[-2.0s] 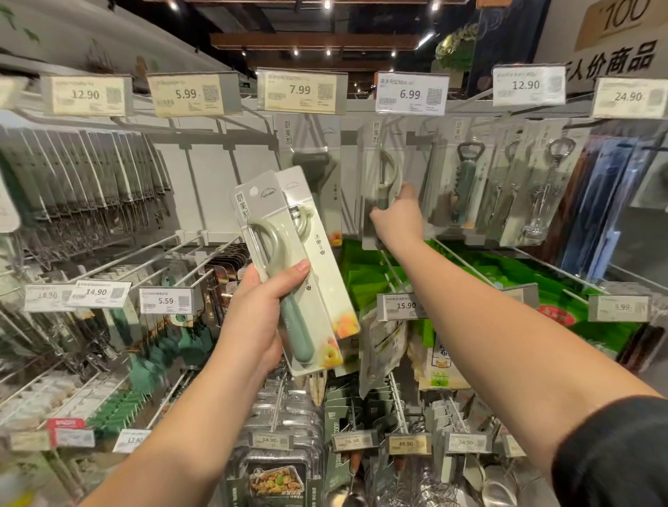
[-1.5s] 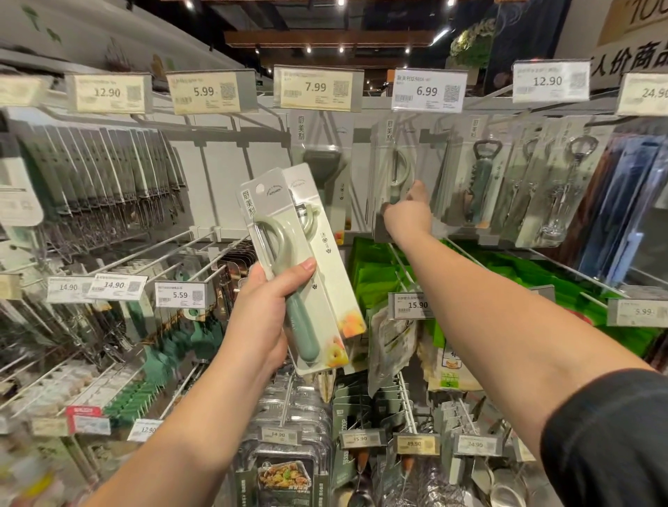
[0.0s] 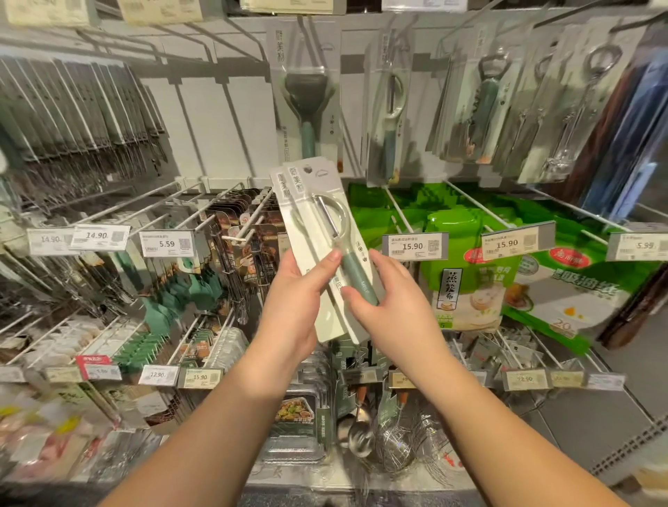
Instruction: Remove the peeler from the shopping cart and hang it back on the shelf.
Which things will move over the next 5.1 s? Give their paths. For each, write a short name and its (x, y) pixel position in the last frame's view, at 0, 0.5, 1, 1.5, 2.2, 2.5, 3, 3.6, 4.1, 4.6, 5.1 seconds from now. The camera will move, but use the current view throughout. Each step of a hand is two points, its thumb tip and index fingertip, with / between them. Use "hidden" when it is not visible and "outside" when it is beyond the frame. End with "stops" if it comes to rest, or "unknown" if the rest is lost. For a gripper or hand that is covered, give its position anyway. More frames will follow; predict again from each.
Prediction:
packaged straight green peeler: (339, 248) (423, 162) (416, 120) (402, 113) (400, 113) (395, 117) (381, 116) stops
packaged pale green Y-peeler: (303, 246) (321, 208) (324, 202) (317, 209) (298, 208) (268, 202) (213, 186) (187, 143) (192, 123) (205, 121) (208, 117)
left hand: (340, 256)/(330, 239) (332, 235)/(323, 205) (332, 225)/(324, 194) (324, 229)/(319, 199) (304, 231)/(296, 204) (273, 224)/(271, 198) (228, 208)/(231, 183) (206, 175)/(208, 146) (179, 127)/(181, 129) (194, 129)/(202, 130) (154, 160)/(165, 158)
right hand: (347, 287)/(367, 245) (408, 216)/(440, 178) (403, 159)/(446, 124) (391, 147)/(428, 122) (396, 162)/(428, 140) (382, 152)/(419, 129) (367, 159)/(417, 137) (209, 147)/(218, 164) (227, 126)/(220, 134) (229, 124)/(240, 135) (230, 160)/(250, 145)

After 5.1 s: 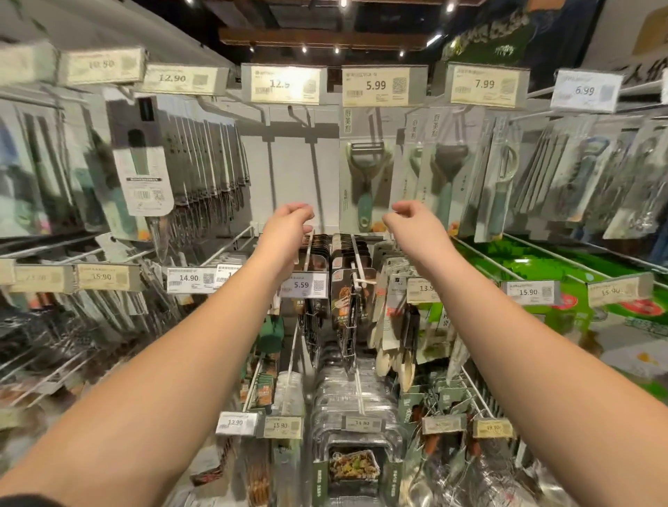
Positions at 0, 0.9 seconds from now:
left hand: (310, 210)/(312, 208) outside
right hand: (388, 212)/(393, 200) outside

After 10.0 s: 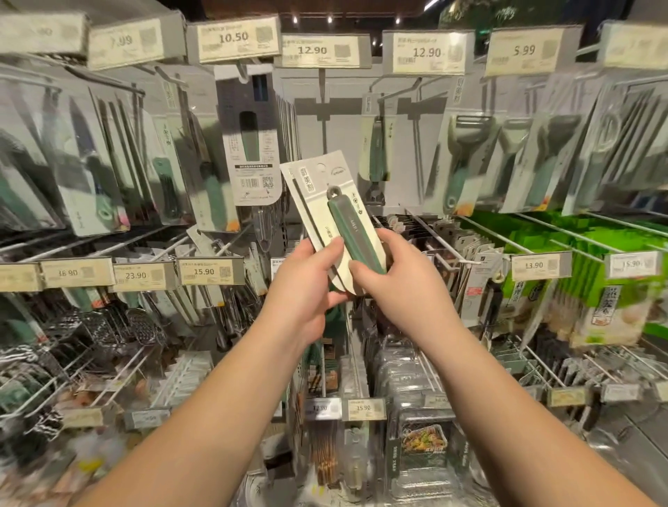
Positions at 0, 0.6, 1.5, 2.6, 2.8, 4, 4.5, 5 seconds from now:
green-handled steel peeler on card: (353, 232) (414, 172) (411, 156) (379, 143) (380, 144) (385, 138) hidden hidden
green-handled steel peeler on card: (313, 225) (329, 211) (336, 203) (346, 199) (345, 199) (423, 163) (412, 153) (387, 143)
left hand: (342, 240)/(348, 228) (338, 213)/(337, 202) (346, 202)/(347, 190) (352, 201)/(349, 190) (351, 201)/(350, 191) (394, 173)/(405, 177) (383, 156)/(394, 161) (362, 166)/(370, 158)
right hand: (353, 260)/(356, 231) (405, 200)/(426, 181) (402, 177)/(434, 159) (374, 161)/(392, 156) (374, 165)/(394, 159) (414, 203)/(433, 171) (405, 182)/(423, 151) (380, 176)/(405, 147)

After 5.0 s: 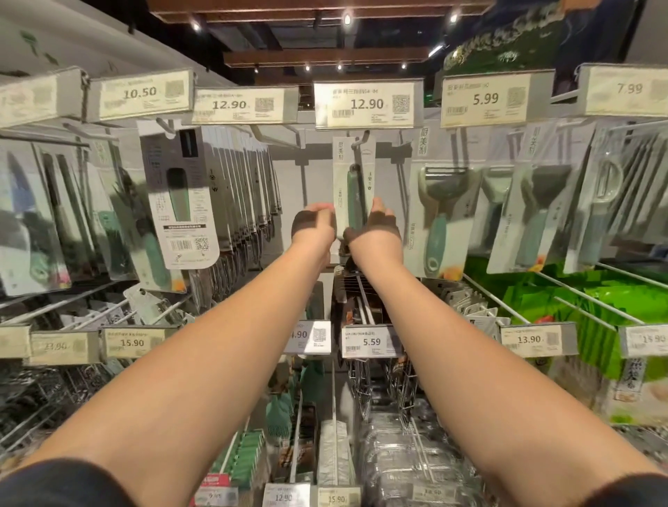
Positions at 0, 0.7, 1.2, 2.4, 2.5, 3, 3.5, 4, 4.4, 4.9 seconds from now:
left hand: (328, 218)/(337, 209) (327, 222)/(336, 208) (305, 226)/(318, 212) outside outside outside outside outside outside outside
right hand: (349, 228)/(378, 195) (351, 218)/(372, 195) (346, 240)/(360, 223) outside outside outside outside outside outside outside

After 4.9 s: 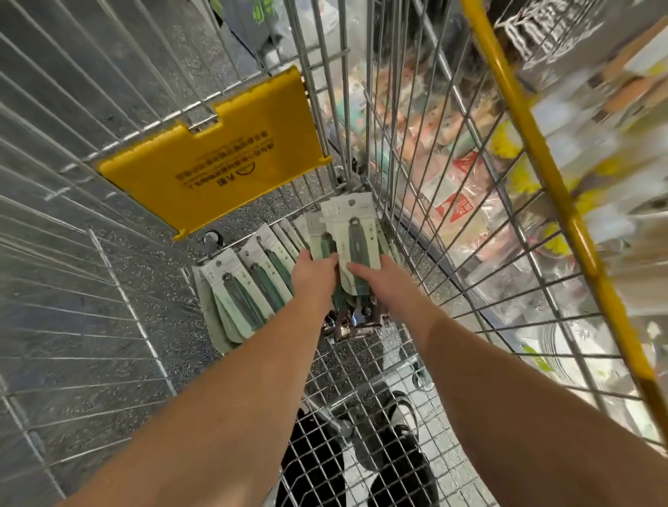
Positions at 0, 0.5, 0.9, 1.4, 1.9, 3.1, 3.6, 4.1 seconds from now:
green-handled steel peeler on card: (358, 251) (389, 285) (471, 363) hidden hidden hidden hidden hidden
green-handled steel peeler on card: (327, 249) (338, 293) (372, 384) outside hidden hidden hidden hidden
left hand: (334, 252)/(310, 251) (356, 272)/(326, 279) (426, 401)/(411, 368) unknown
right hand: (342, 261)/(358, 257) (369, 313)/(379, 305) (471, 451)/(446, 384) unknown

